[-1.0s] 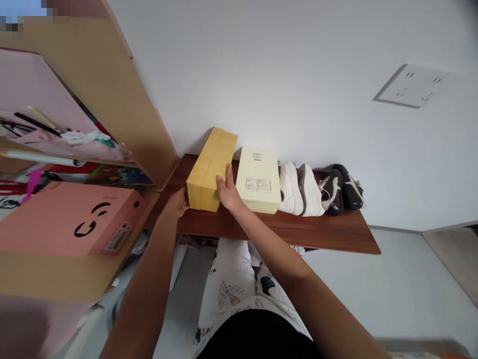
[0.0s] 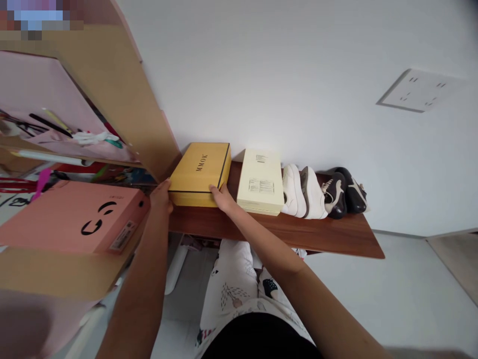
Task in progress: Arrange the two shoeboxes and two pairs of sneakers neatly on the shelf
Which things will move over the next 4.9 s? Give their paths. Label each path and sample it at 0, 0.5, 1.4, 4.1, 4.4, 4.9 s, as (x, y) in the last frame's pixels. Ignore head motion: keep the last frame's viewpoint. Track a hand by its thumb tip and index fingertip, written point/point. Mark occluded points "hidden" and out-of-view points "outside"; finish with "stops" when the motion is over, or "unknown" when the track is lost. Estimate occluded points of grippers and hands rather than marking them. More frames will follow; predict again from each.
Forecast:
cream shoebox: (261, 181) (261, 181) (258, 181) (252, 181) stops
left hand: (171, 182)/(169, 180) (173, 182)/(172, 180) (234, 199)/(240, 197) (234, 198)/(232, 194) (234, 195)/(233, 193) (278, 223)/(269, 210)

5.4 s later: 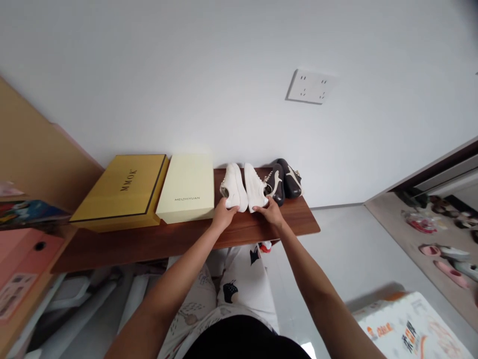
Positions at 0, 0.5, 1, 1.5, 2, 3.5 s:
left hand: (239, 208)/(231, 204) (240, 201)/(235, 200) (236, 198)/(233, 196) (279, 205)/(272, 192) unknown
right hand: (253, 208)/(260, 202) (250, 203)/(250, 195) (248, 204)/(247, 197) (293, 191)/(298, 191) (294, 196)/(296, 189) (241, 207)/(240, 202)

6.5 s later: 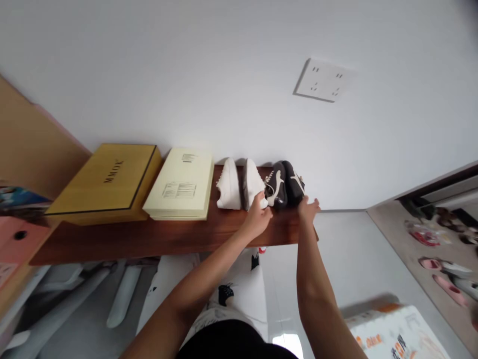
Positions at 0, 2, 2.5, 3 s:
yellow shoebox: (107, 182) (91, 189) (105, 187) (113, 186)
black sneaker with cream stripe: (295, 183) (277, 188) stops
right hand: (306, 199)/(313, 201) (125, 241)/(118, 239) (118, 215)/(147, 203) (126, 250)/(136, 235)

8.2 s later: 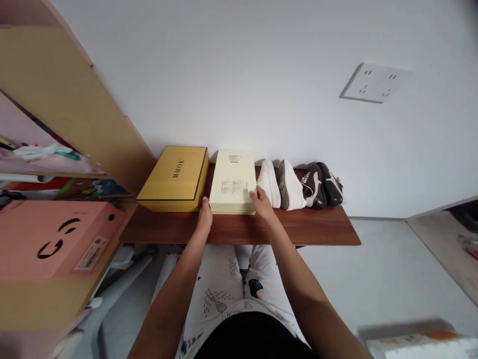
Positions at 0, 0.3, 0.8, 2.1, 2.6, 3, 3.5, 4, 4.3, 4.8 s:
left hand: (205, 198)/(214, 202) (205, 198)/(216, 201) (203, 196)/(204, 194) (218, 204)/(220, 201) (210, 200)/(207, 196) (210, 197)/(203, 193) (209, 200)/(200, 193) (270, 206)/(259, 192) (275, 205)/(262, 195) (273, 207)/(267, 197)

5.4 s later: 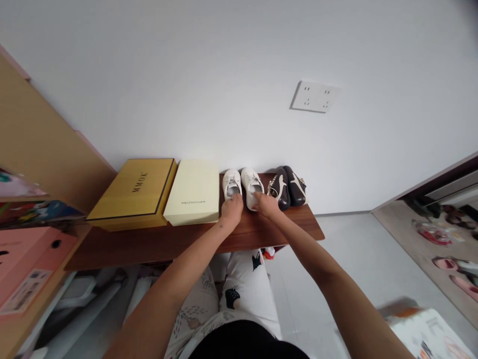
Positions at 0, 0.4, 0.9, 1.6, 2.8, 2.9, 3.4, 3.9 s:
left hand: (236, 204)/(238, 200) (235, 202)/(237, 200) (237, 202)/(238, 199) (285, 208)/(279, 203) (281, 202)/(282, 199) (282, 201)/(283, 198) (283, 206)/(282, 199) (255, 254)/(258, 256)
right hand: (254, 208)/(254, 201) (252, 208)/(252, 202) (251, 207)/(252, 199) (294, 201)/(300, 199) (290, 204)/(291, 197) (290, 204)/(290, 196) (291, 201)/(292, 191) (285, 241)/(282, 237)

